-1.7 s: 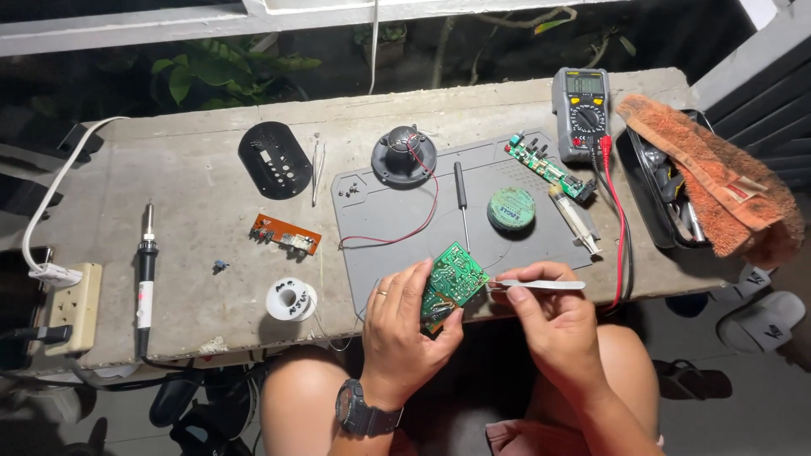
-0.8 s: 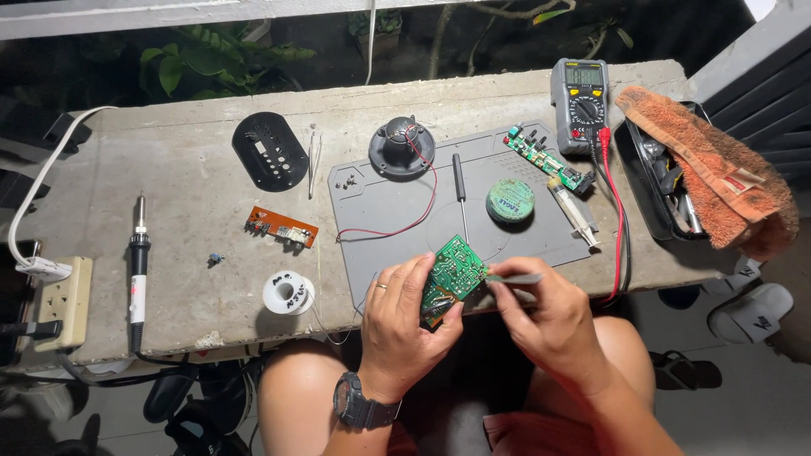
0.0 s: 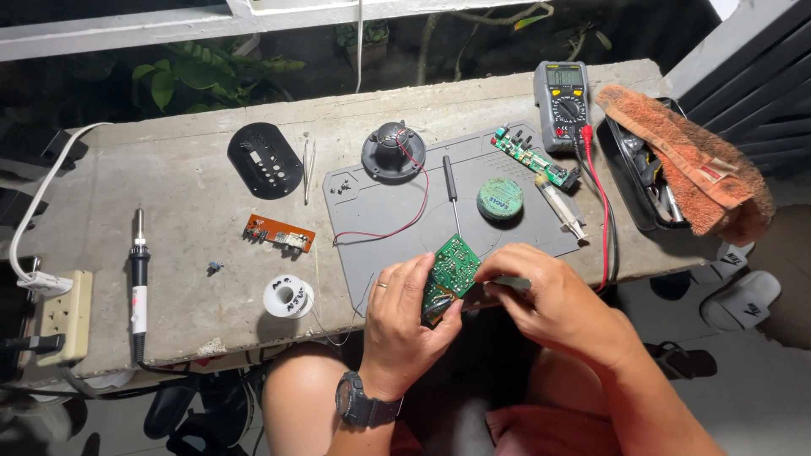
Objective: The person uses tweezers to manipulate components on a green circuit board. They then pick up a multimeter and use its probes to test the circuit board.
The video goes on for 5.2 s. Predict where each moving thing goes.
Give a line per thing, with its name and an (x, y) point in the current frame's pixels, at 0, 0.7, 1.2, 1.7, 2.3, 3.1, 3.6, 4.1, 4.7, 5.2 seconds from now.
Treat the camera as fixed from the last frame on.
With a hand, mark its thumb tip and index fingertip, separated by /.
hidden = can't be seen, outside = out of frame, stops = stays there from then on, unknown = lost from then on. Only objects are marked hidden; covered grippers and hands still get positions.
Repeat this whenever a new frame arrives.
flat silver tweezers: (507, 281) (502, 285) (501, 277) (531, 266) (527, 267) (509, 276) (532, 264) (521, 267) (503, 270) (518, 267)
right hand: (495, 288)/(480, 282) (485, 287)/(475, 284) (488, 282)/(483, 270) (505, 273)/(501, 260) (498, 275)/(498, 265) (493, 284)/(488, 269) (507, 270)/(503, 269) (494, 275)/(495, 265) (487, 276)/(486, 267) (492, 276)/(493, 267)

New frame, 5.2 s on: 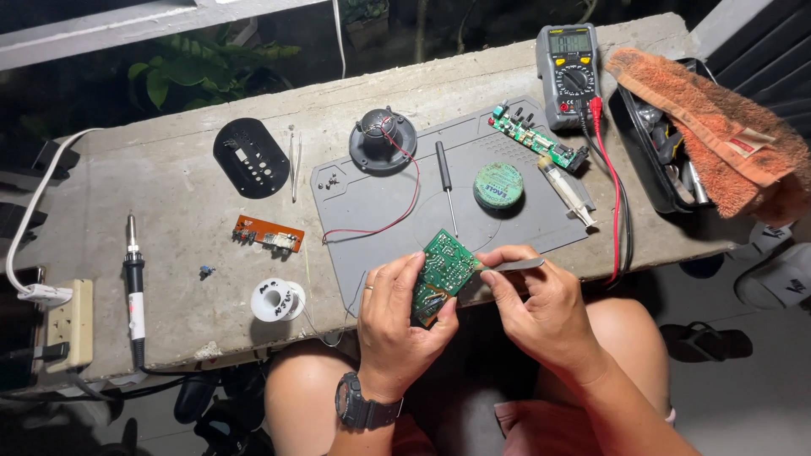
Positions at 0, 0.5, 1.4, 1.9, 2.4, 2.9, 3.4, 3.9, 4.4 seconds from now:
flat silver tweezers: (513, 265) (487, 280) (630, 213) (627, 200) (634, 213) stops
wide green circuit board: (442, 271) (441, 270) (440, 272) (435, 271) (435, 282) (297, 327) (226, 289) (217, 285) (216, 288)
left hand: (446, 294)/(420, 255) (447, 294)/(421, 256) (448, 297)/(420, 256) (445, 298)/(415, 259) (449, 315)/(416, 273) (314, 365)/(245, 349) (242, 307)/(183, 296) (233, 303)/(176, 302) (475, 344)/(468, 324)
right hand: (488, 273)/(488, 263) (475, 283)/(471, 273) (649, 217)/(655, 205) (650, 224)/(649, 224) (628, 257)/(626, 253) (511, 304)/(509, 302) (484, 304)/(486, 305) (541, 231)/(541, 221) (572, 170)/(559, 143)

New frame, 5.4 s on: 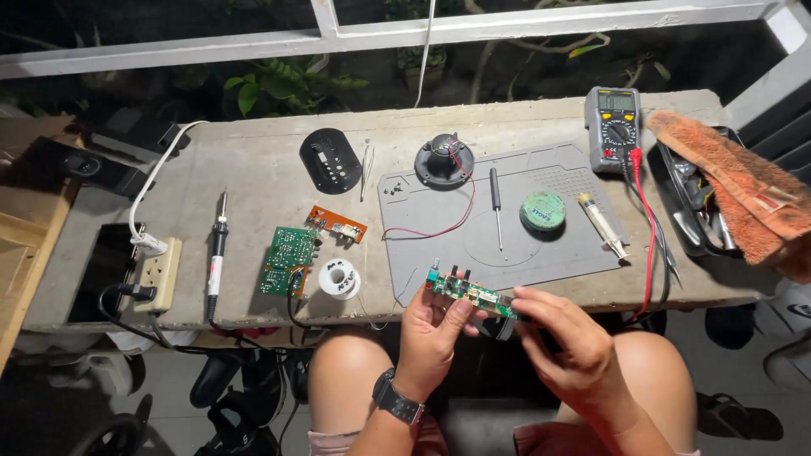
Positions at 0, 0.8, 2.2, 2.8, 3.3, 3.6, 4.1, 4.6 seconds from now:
long narrow green circuit board: (474, 295) (484, 298) (460, 330) (445, 326) (483, 313) (475, 267) (453, 262) (450, 268)
left hand: (469, 302)/(464, 278) (470, 302)/(468, 275) (450, 314)/(460, 291) (438, 303)/(452, 284) (438, 305)/(464, 281) (455, 299)/(447, 260) (426, 289)/(423, 262) (447, 292)/(434, 271)
right hand: (521, 327)/(514, 307) (645, 287)/(637, 284) (472, 310)/(470, 311) (466, 314)/(468, 311) (484, 310)/(486, 312) (467, 290)/(467, 299) (450, 289)/(443, 290) (504, 277)/(499, 274)

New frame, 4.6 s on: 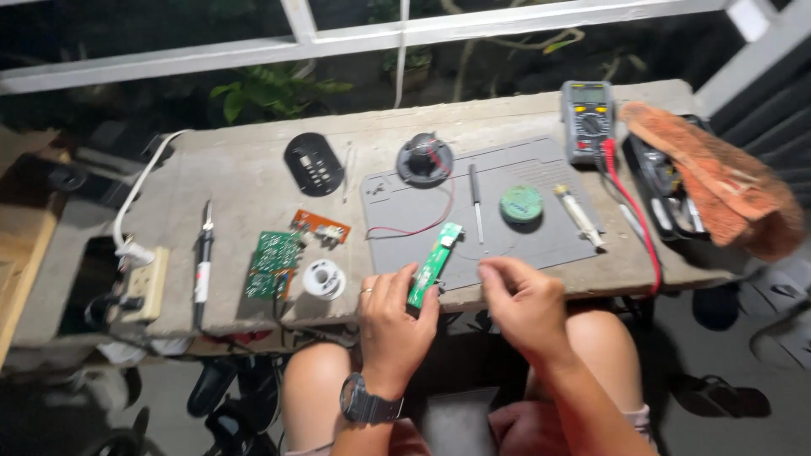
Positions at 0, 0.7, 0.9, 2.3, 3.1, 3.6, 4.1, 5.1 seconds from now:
grey digital multimeter: (588, 122) (587, 108) (579, 98) (539, 131) (545, 135) stops
left hand: (430, 287)/(416, 268) (515, 222)/(509, 209) (539, 159)/(538, 130) (504, 136)/(505, 114) (583, 340)/(580, 322) (580, 341)/(582, 335) (564, 333)/(561, 343) (501, 423)/(525, 417)
right hand: (485, 270)/(480, 267) (563, 133)/(590, 102) (562, 129)/(607, 77) (525, 161)/(564, 130) (617, 305)/(633, 298) (583, 313)/(570, 310) (517, 392)/(519, 401) (442, 381)/(430, 386)

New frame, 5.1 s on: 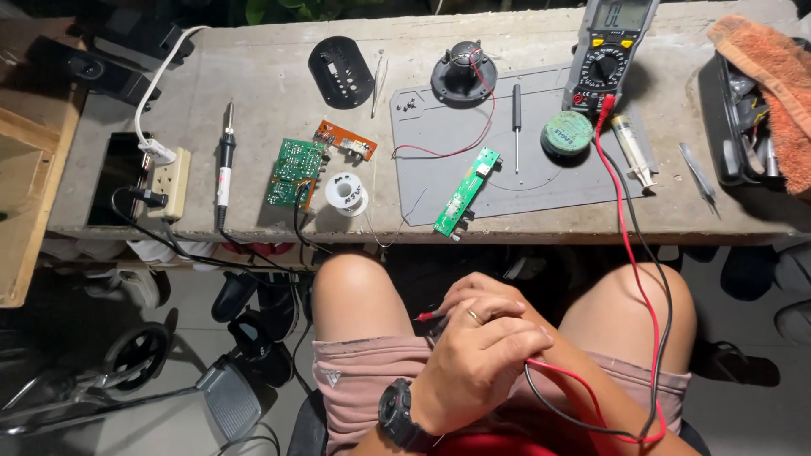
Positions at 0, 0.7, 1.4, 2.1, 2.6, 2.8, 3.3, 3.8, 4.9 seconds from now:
test probe with red lead: (444, 313) (495, 292) (533, 219) (543, 214) (532, 224) (531, 229) (525, 228) (522, 225) (519, 225)
test probe with black lead: hidden (475, 297) (410, 239) (424, 237) (445, 232) (443, 233) (448, 229) stops
left hand: (524, 340)/(549, 339) (480, 301)/(487, 291) (442, 228)/(437, 223) (450, 220)/(446, 213) (470, 214)/(468, 206) stops
right hand: (461, 304)/(448, 308) (482, 307)/(468, 285) (497, 216)/(500, 206) (519, 199)/(508, 187) (503, 218)/(501, 197) (502, 219)/(497, 204) (497, 217)/(492, 206) stops

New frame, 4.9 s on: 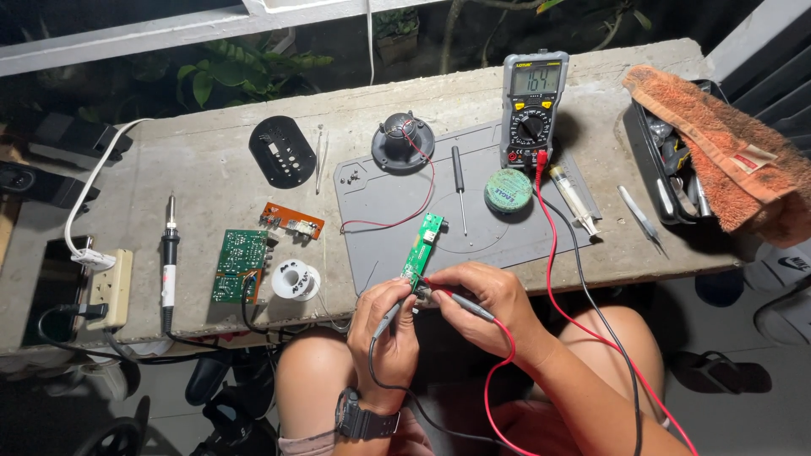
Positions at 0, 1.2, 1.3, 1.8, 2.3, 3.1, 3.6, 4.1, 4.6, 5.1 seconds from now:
test probe with red lead: (463, 301) (466, 322) (463, 329) (468, 332) (471, 331) (467, 329) (464, 330) stops
test probe with black lead: (390, 315) (361, 278) (365, 284) (382, 288) (381, 286) stops
left hand: (408, 297)/(409, 286) (384, 272)/(383, 269) (391, 277)/(390, 272) (409, 283)/(413, 279) (409, 283)/(411, 280) (408, 280)/(410, 280) stops
right hand: (435, 295)/(430, 283) (436, 302)/(428, 294) (429, 308)/(423, 299) (435, 308)/(430, 305) stops

